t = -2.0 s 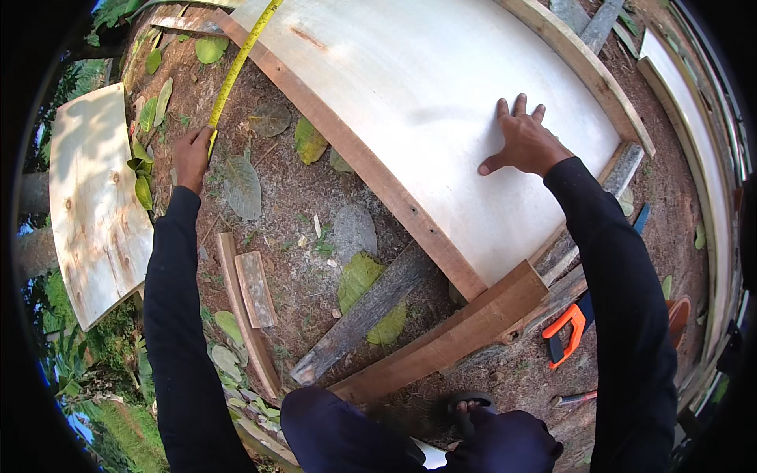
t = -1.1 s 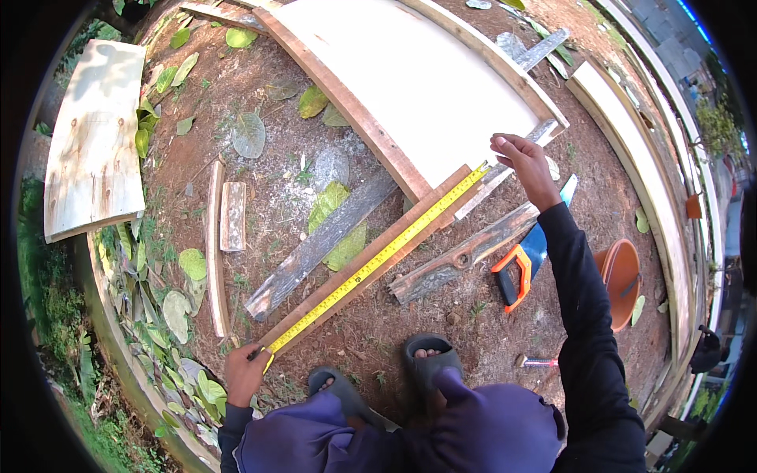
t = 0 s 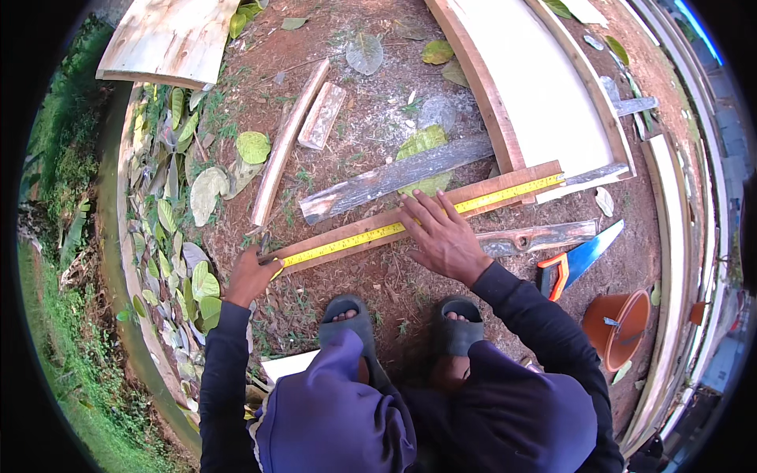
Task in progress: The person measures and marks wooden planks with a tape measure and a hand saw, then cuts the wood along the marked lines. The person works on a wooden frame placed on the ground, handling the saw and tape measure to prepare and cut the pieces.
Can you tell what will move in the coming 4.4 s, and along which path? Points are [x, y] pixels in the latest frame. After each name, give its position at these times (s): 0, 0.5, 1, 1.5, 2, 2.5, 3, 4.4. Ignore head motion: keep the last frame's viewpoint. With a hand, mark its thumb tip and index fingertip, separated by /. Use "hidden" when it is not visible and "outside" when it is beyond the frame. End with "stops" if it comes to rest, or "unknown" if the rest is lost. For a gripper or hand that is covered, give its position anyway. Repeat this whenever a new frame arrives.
yellow and black tape measure: [265, 268] [263, 251] [319, 178] [317, 176] [317, 173] [317, 173] [317, 173] [372, 241]
long reddish-brown wooden plank: [408, 221] [433, 204] [468, 167] [469, 168] [468, 167] [468, 167] [468, 167] [482, 163]
left hand: [279, 264]/[259, 252] [276, 251]/[260, 241] [333, 174]/[311, 169] [332, 176]/[310, 173] [403, 158]/[400, 152] [433, 162]/[428, 157] [440, 157]/[430, 156] [444, 157]/[435, 159]
right hand: [413, 248]/[403, 210] [425, 218]/[424, 191] [485, 183]/[494, 142] [474, 193]/[488, 154] [474, 190]/[487, 155] [472, 190]/[485, 156] [470, 189]/[488, 156] [392, 253]/[380, 221]

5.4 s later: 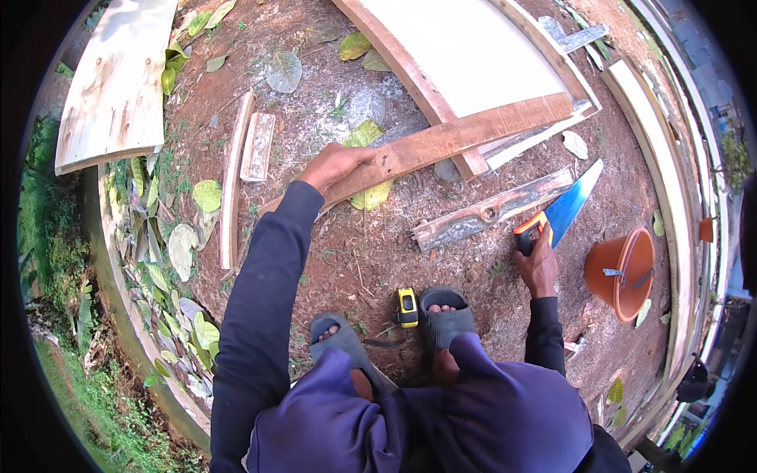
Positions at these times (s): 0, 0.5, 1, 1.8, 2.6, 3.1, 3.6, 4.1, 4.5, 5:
long reddish-brown wooden plank: [420, 149] [416, 154] [429, 145] [440, 137] stops
hand saw with orange handle: [558, 213] [607, 245] [553, 196] [467, 198] [454, 196] [451, 200] [455, 200] [451, 196] [443, 181] [450, 184]
left hand: [376, 155]/[370, 164] [377, 161]/[364, 171] [394, 151]/[374, 173] [401, 139]/[389, 156] [405, 140]/[389, 155] [403, 135]/[387, 152] stops
right hand: [520, 254]/[546, 223] [576, 300]/[579, 302] [566, 291]/[569, 244] [454, 276]/[466, 235] [448, 273]/[457, 229] [450, 278]/[457, 237] [461, 275]/[469, 233] [456, 265]/[462, 225] [450, 255]/[455, 214] [451, 253]/[457, 210]

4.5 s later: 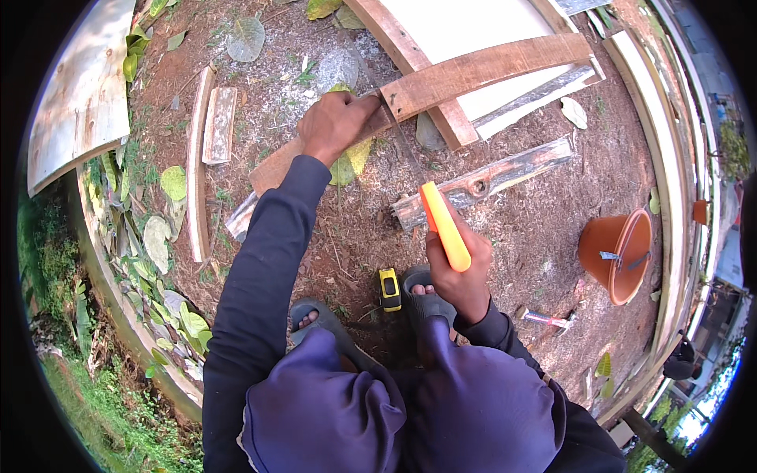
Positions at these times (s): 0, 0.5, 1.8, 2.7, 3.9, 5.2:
long reddish-brown wooden plank: [414, 93] [418, 98] [407, 110] [414, 138] [404, 104] [350, 134]
hand saw with orange handle: [418, 169] [423, 179] [568, 182] [553, 222] [544, 165] [569, 208]
left hand: [376, 101]/[358, 117] [373, 100]/[356, 115] [363, 145]/[351, 116] [369, 174]/[370, 153] [364, 128]/[351, 102] [328, 196]/[290, 167]
right hand: [433, 239]/[438, 193] [433, 238]/[439, 191] [544, 248]/[542, 249] [513, 287]/[518, 287] [507, 223]/[543, 195] [547, 248]/[559, 238]

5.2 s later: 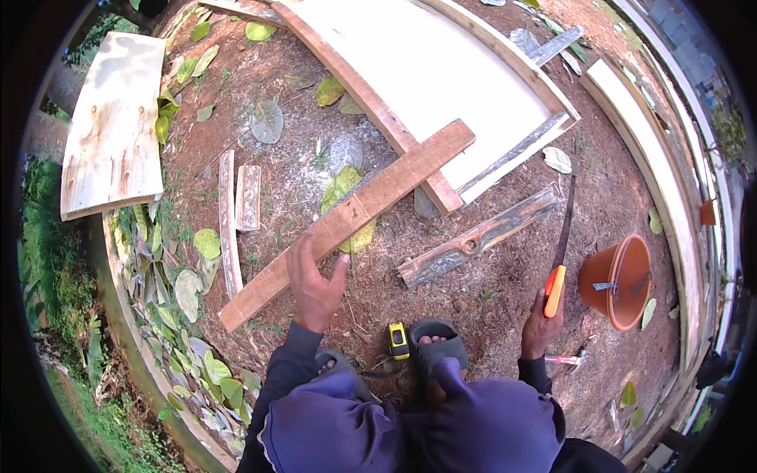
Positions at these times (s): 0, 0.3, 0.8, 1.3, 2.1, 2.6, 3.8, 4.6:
long reddish-brown wooden plank: [361, 208] [367, 196] [484, 162] [443, 149] [455, 149] [451, 147] [444, 153] [445, 153]
hand saw with orange handle: [561, 252] [551, 243] [542, 248] [538, 245] [579, 261] [597, 209] [488, 208] [498, 171]
left hand: [344, 259]/[312, 235] [305, 279]/[272, 246] [410, 173]/[412, 123] [378, 155]/[379, 104] [461, 140]/[442, 143] [456, 134]/[442, 141] [452, 141]/[445, 143] [448, 140]/[443, 145]
right hand: [543, 292]/[554, 282] [514, 292]/[541, 273] [493, 291]/[524, 273] [488, 296]/[515, 279] [575, 303]/[579, 297] [575, 288]/[580, 275] [473, 285]/[500, 257] [493, 235]/[509, 215]

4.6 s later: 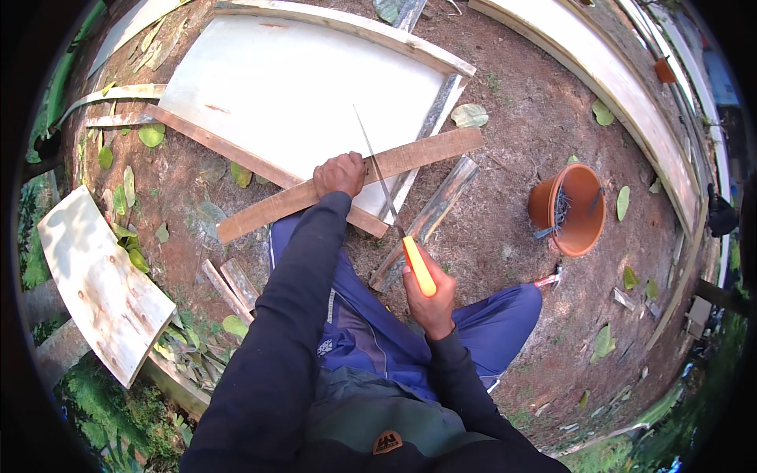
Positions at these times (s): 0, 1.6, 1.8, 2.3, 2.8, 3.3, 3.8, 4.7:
hand saw with orange handle: [393, 209] [375, 156] [391, 217] [377, 156] [371, 139] [378, 154] [383, 183] [403, 252]
right hand: [407, 269]/[416, 241] [390, 241]/[398, 221] [401, 270]/[411, 247] [386, 216]/[397, 197] [381, 204]/[391, 183] [389, 220]/[399, 200] [395, 246]/[405, 224] [419, 313]/[428, 289]

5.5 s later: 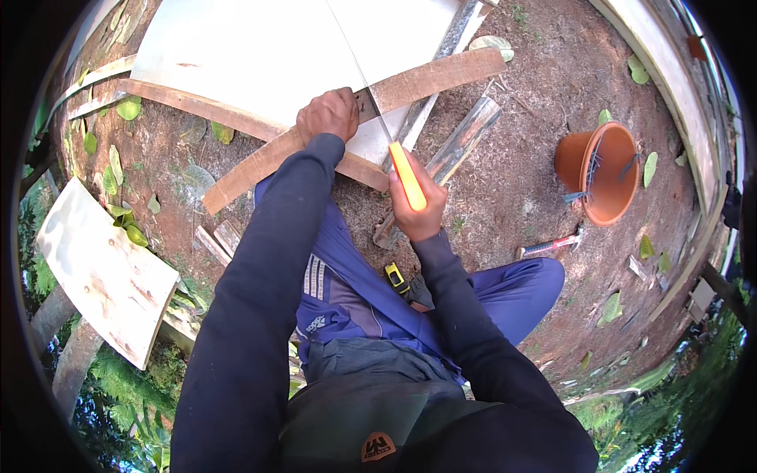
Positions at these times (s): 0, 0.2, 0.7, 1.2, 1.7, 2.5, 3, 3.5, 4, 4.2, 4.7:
long reddish-brown wooden plank: [354, 109] [351, 108] [353, 107] [350, 105] [354, 100] [343, 91] [358, 122] [360, 119] [352, 113] stops
hand saw with orange handle: [381, 116] [381, 136] [374, 107] [361, 81] [359, 78] [361, 94] [387, 129] [386, 125] [376, 118] [403, 195] [379, 115]
left hand: [347, 100]/[340, 104] [342, 100]/[335, 105] [343, 93]/[337, 101] [346, 102]/[339, 107] [346, 95]/[338, 102] [334, 78]/[326, 91] [352, 103]/[343, 111] stops
right hand: [395, 185]/[406, 157] [397, 201]/[409, 172] [388, 177]/[401, 148] [378, 153]/[389, 127] [376, 158]/[388, 132] [370, 147]/[381, 120] [378, 179]/[394, 153] [385, 177]/[395, 151] [388, 171]/[395, 149] [418, 264]/[423, 235] [399, 186]/[405, 161]

